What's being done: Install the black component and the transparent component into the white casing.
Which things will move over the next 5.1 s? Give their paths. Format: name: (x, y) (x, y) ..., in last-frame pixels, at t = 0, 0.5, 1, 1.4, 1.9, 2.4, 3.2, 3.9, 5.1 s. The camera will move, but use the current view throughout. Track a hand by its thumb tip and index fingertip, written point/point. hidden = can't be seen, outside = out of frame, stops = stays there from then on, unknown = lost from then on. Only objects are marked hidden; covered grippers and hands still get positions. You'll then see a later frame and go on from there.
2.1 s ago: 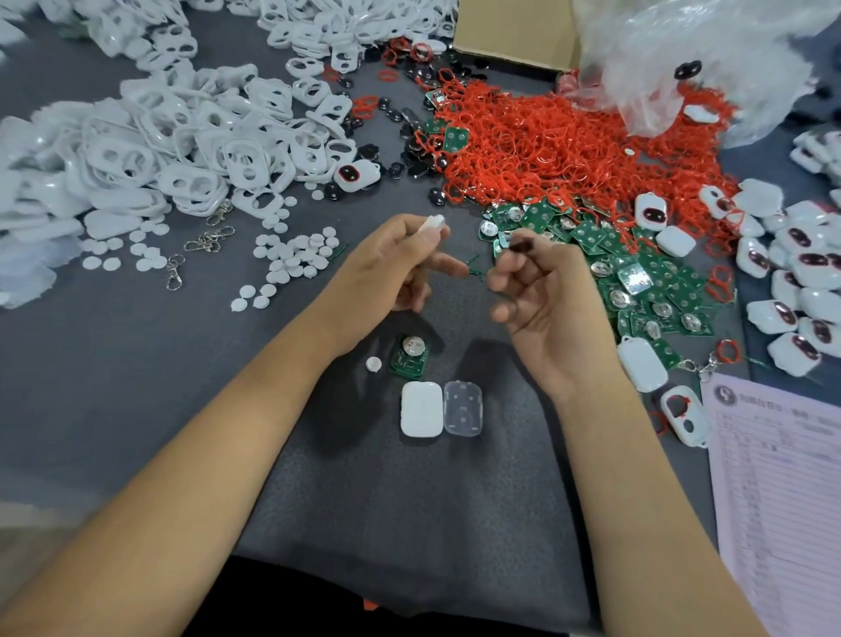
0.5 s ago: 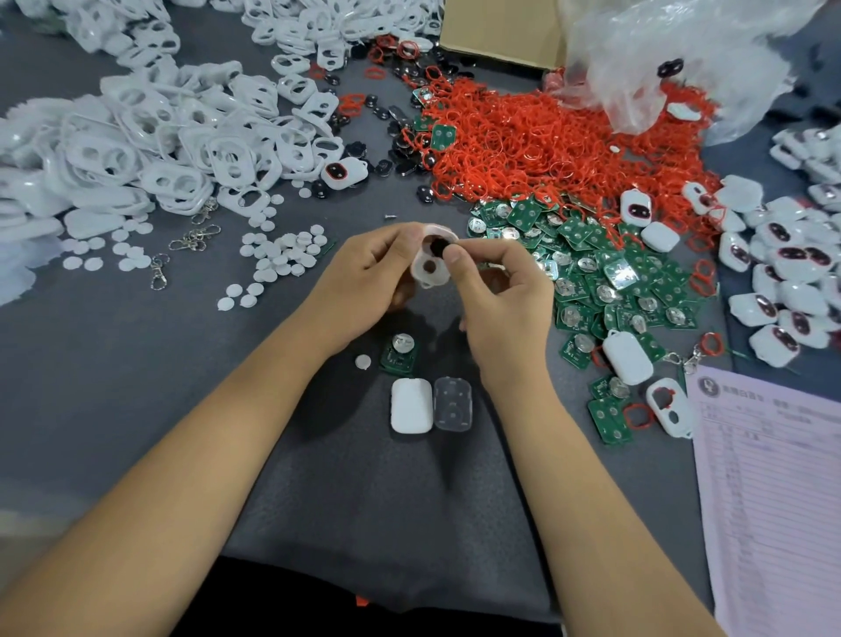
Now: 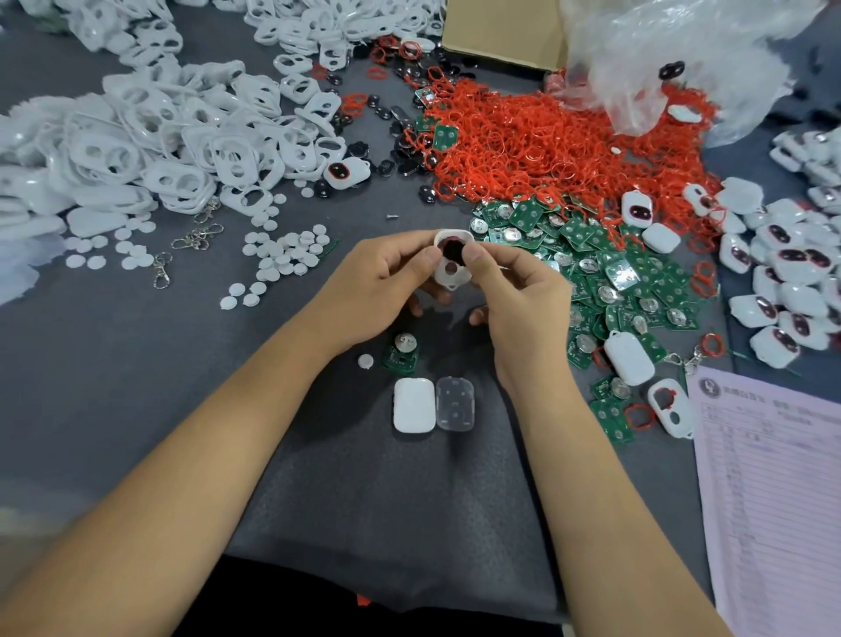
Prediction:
white casing with cutouts: (452, 259) (450, 266) (447, 268) (446, 271) (440, 274) (445, 275) (393, 238) (410, 251) (419, 260)
black oval component: (452, 250) (450, 257) (445, 256) (448, 258) (440, 262) (447, 263) (387, 228) (398, 247) (407, 256)
small white disc button: (365, 361) (365, 361) (365, 361) (365, 361) (365, 361) (365, 361) (407, 305) (443, 257) (427, 263)
left hand: (436, 250)/(464, 241) (436, 259)/(457, 256) (437, 268)/(446, 264) (436, 257)/(450, 260) (435, 253)/(441, 257) (437, 265)/(447, 259) (384, 231)/(380, 226) (395, 259)/(414, 241) (407, 262)/(427, 251)
right hand: (475, 251)/(469, 254) (470, 255)/(469, 259) (464, 255)/(483, 254) (464, 257)/(457, 252) (456, 258)/(450, 256) (458, 271)/(456, 267) (367, 343)/(381, 340) (445, 266)/(448, 250) (437, 266)/(434, 263)

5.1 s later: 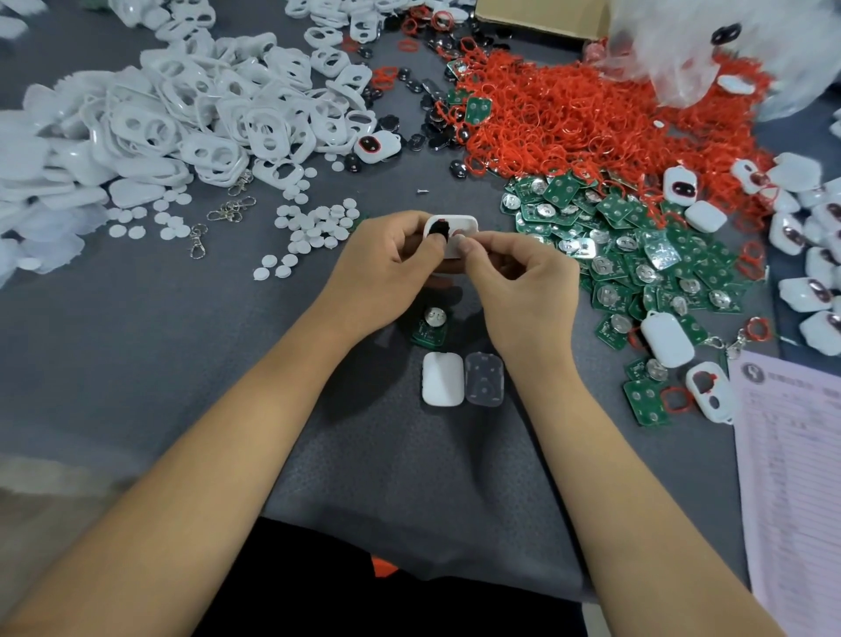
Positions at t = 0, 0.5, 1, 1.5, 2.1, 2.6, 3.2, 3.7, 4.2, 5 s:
white casing with cutouts: (451, 234) (452, 236) (454, 243) (448, 241) (450, 241) (449, 234) (438, 233) (434, 223) (430, 226) (435, 221)
black oval component: (439, 230) (440, 234) (443, 242) (437, 237) (440, 238) (438, 230) (425, 227) stops
small white disc button: (459, 236) (460, 240) (458, 242) (456, 243) hidden hidden (446, 236) (444, 227) stops
transparent plastic insert: (484, 378) (484, 378) (484, 378) (484, 378) (484, 378) (484, 378) (484, 378) (484, 378) (484, 379) (506, 275)
left hand: (439, 236)/(459, 225) (438, 242)/(464, 229) (451, 251)/(459, 246) (451, 247)/(448, 248) (447, 249)/(456, 240) (443, 241)/(453, 234) (437, 239)/(448, 234) (430, 228)/(447, 220) (436, 223)/(443, 226) (409, 208)/(448, 214)
right hand: (469, 240)/(467, 236) (470, 240)/(465, 240) (469, 248)/(488, 259) (468, 252)/(462, 244) (468, 242)/(465, 242) (466, 239)/(464, 231) (492, 240)/(482, 231) (489, 247)/(477, 253) (486, 365)/(489, 351) (519, 263)/(516, 260)

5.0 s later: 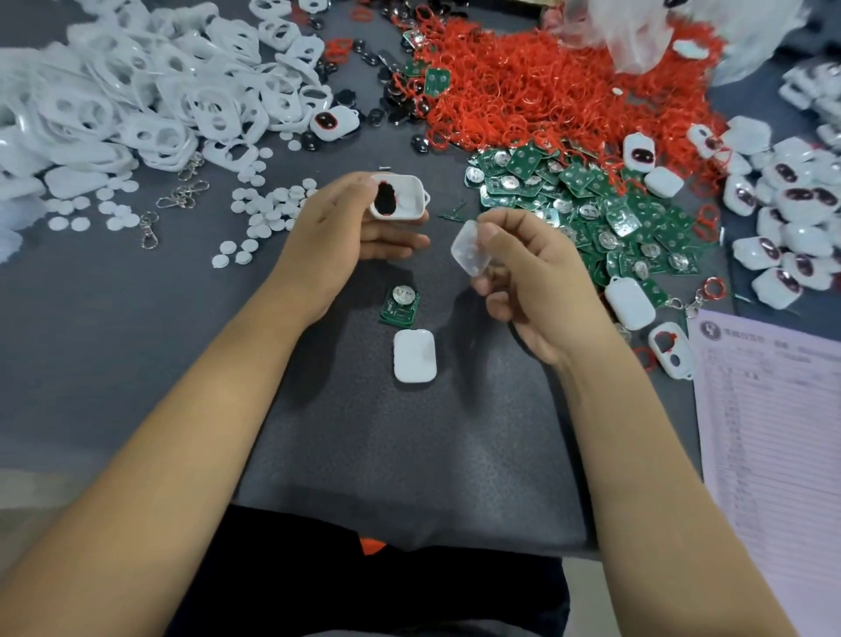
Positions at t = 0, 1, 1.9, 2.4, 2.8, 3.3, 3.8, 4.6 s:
white casing with cutouts: (397, 197) (422, 224) (433, 234) (430, 235) (430, 236) (431, 233) (429, 244) (399, 220)
black oval component: (384, 198) (410, 226) (422, 233) (422, 235) (424, 235) (419, 230) (420, 241) (388, 214)
small white disc button: (409, 200) (433, 225) hidden hidden hidden hidden hidden hidden
transparent plastic insert: (470, 248) (496, 202) (429, 234) (428, 235) (429, 236) (433, 233) (430, 244) (399, 218)
left hand: (369, 184)/(410, 189) (396, 228)/(437, 221) (413, 233)/(449, 229) (413, 233)/(451, 232) (417, 235)/(452, 232) (415, 236)/(443, 228) (430, 261)/(443, 242) (412, 224)/(417, 216)
right hand: (483, 236)/(479, 232) (502, 205)/(481, 195) (451, 225)/(447, 220) (441, 222)/(442, 223) (441, 224)/(447, 228) (473, 201)/(478, 208) (458, 236)/(454, 238) (434, 245)/(435, 249)

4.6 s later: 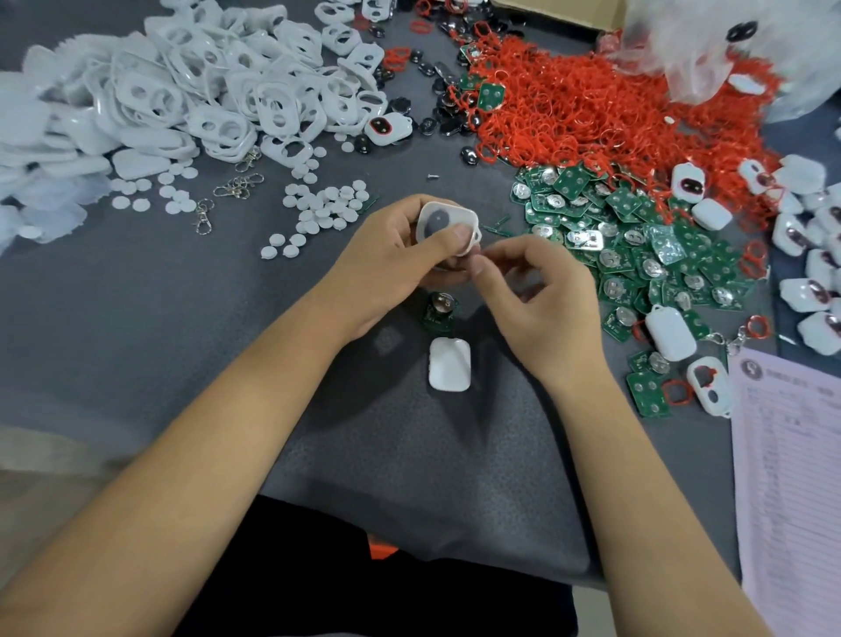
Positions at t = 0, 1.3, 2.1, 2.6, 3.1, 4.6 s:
white casing with cutouts: (448, 229) (477, 241) (482, 245) (425, 218) (443, 290) (433, 289)
black oval component: (438, 222) (468, 240) hidden hidden hidden (433, 280)
transparent plastic insert: (447, 227) (470, 240) (442, 226) (425, 218) (442, 289) (432, 287)
green circuit board: (439, 313) (501, 240) (492, 242) (508, 238) (504, 242) (464, 188)
left hand: (461, 234)/(466, 226) (454, 240)/(494, 227) (458, 239)/(494, 230) (408, 201)/(422, 205) (432, 265)/(431, 271) (460, 198)/(472, 188)
right hand: (481, 257)/(481, 261) (519, 234)/(523, 225) (511, 240)/(518, 231) (526, 237)/(530, 236) (522, 240)/(525, 232) (479, 205)/(482, 196)

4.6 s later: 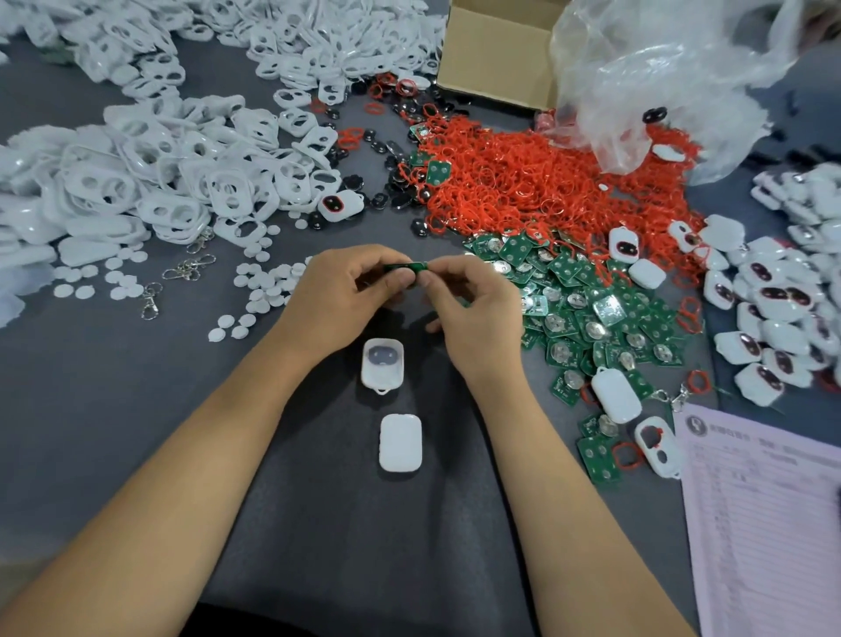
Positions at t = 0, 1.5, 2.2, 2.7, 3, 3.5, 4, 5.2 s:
green circuit board: (410, 267) (408, 270) (405, 274) (402, 282) (403, 272) (399, 266) (406, 272) (398, 268)
left hand: (408, 273)/(418, 265) (405, 281)/(417, 262) (410, 272)/(421, 276) (404, 278)/(418, 287) (402, 266)/(416, 275) (397, 259)/(412, 271) (402, 265)/(417, 276) (399, 263)/(408, 273)
right hand: (427, 278)/(429, 271) (441, 257)/(431, 286) (420, 277)/(416, 284) (421, 288)/(415, 294) (421, 280)/(416, 278) (431, 280)/(418, 273) (424, 279)/(418, 276) (432, 274)/(430, 282)

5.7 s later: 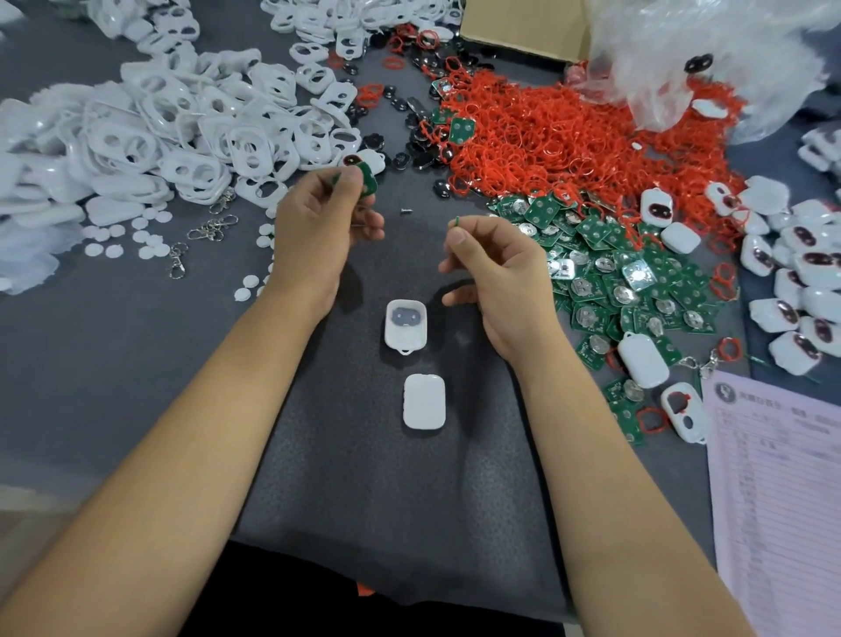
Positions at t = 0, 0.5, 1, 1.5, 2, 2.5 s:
green circuit board: (360, 180) (374, 187) (388, 189) (432, 225) (438, 230) (411, 232)
left hand: (355, 176)/(364, 187) (370, 180)/(379, 191) (374, 187)/(388, 179) (417, 220)/(421, 216) (403, 212)/(420, 211) (394, 220)/(410, 216)
right hand: (454, 237)/(450, 233) (452, 238)/(447, 235) (461, 243)/(467, 199) (453, 246)/(442, 231) (452, 243)/(444, 233) (453, 243)/(447, 237)

